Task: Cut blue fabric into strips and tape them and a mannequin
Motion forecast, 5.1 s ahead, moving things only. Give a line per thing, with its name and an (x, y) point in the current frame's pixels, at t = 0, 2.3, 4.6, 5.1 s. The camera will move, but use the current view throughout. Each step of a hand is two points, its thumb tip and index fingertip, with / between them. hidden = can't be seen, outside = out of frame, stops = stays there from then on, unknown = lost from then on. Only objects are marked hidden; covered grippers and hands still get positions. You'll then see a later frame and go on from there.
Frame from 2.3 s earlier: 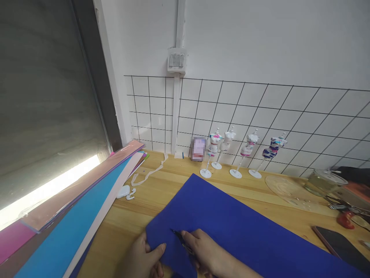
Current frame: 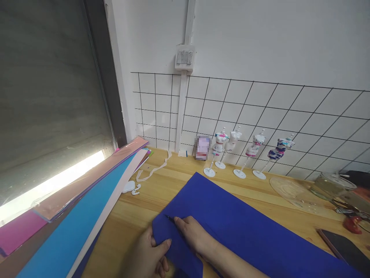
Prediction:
large blue fabric sheet: (240, 234) (323, 259) (266, 241) (289, 244)
yellow and black thread snips: (172, 220) hidden (292, 210) (292, 210)
left hand: (172, 236)/(168, 235) (202, 193)/(205, 168) unknown
right hand: (177, 218)/(180, 235) (304, 220)/(302, 224) (340, 253)/(322, 244) outside

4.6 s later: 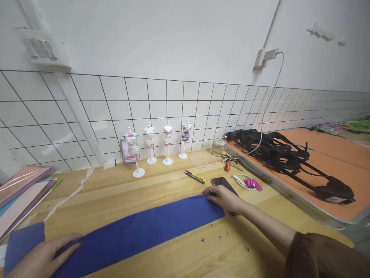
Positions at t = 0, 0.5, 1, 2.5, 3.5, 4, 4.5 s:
large blue fabric sheet: (145, 230) (145, 228) (175, 227) stops
narrow blue fabric strip: (24, 241) (24, 241) outside (171, 261) (179, 241) (172, 215) (180, 201)
right hand: (209, 196)/(203, 195) (201, 228)/(194, 227) outside (218, 272)/(204, 254) (217, 234)/(220, 236) (235, 198)/(231, 193) (227, 177)/(226, 176)

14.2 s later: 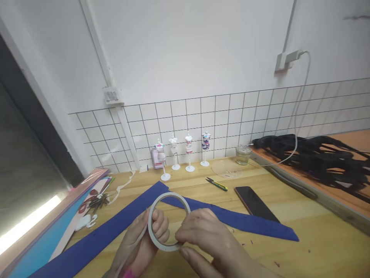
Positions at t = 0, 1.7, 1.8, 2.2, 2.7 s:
white tape roll: (170, 222) (182, 236) (181, 238) (186, 241) (186, 244)
pink crumpled paper piece: (129, 273) (150, 277) hidden hidden hidden
left hand: (151, 209)/(154, 222) (165, 238)/(167, 246) (165, 243)/(167, 253) (173, 263)/(174, 274) (173, 272)/outside
right hand: (184, 248)/(175, 242) (195, 248)/(189, 253) (196, 248)/(192, 256) (181, 266)/(178, 272) (181, 268)/(180, 276)

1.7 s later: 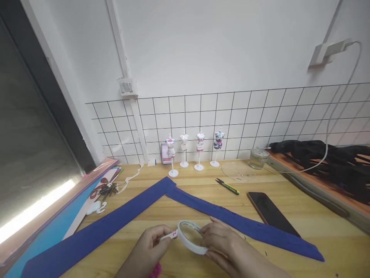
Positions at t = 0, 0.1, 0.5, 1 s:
white tape roll: (193, 236) (191, 238) (195, 241) (195, 244)
left hand: (175, 235)/(176, 244) (175, 240)/(175, 250) (181, 261)/(182, 273) (180, 270)/outside
right hand: (207, 251)/(201, 255) (207, 250)/(202, 258) (190, 266)/(186, 271) (188, 268)/(188, 276)

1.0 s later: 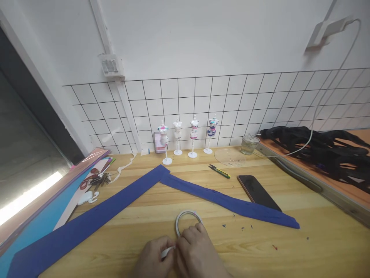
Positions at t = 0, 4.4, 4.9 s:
white tape roll: (188, 225) (174, 230) (168, 236)
right hand: (182, 246)/(181, 252) (178, 208)/(173, 214) (177, 208)/(170, 214)

